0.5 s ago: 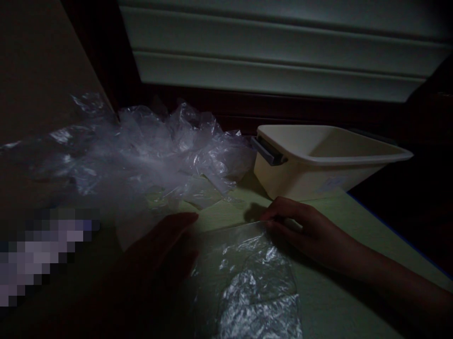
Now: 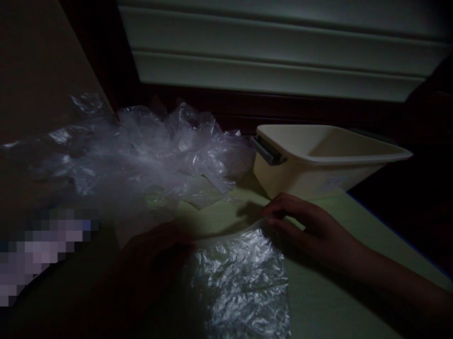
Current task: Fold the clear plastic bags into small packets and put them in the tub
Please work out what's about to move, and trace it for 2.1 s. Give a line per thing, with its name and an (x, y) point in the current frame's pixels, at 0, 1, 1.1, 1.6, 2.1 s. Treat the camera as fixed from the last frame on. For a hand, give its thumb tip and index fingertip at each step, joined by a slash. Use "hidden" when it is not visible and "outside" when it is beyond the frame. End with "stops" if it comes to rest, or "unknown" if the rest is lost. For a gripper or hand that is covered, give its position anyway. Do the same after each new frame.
left hand: (188, 243)/(197, 247) (187, 247)/(195, 255) (187, 248)/(197, 255) (183, 262)/(201, 263) unknown
right hand: (267, 221)/(260, 220) (268, 234)/(260, 239) (269, 234)/(263, 243) (267, 240)/(255, 246) (269, 246)/(252, 247)

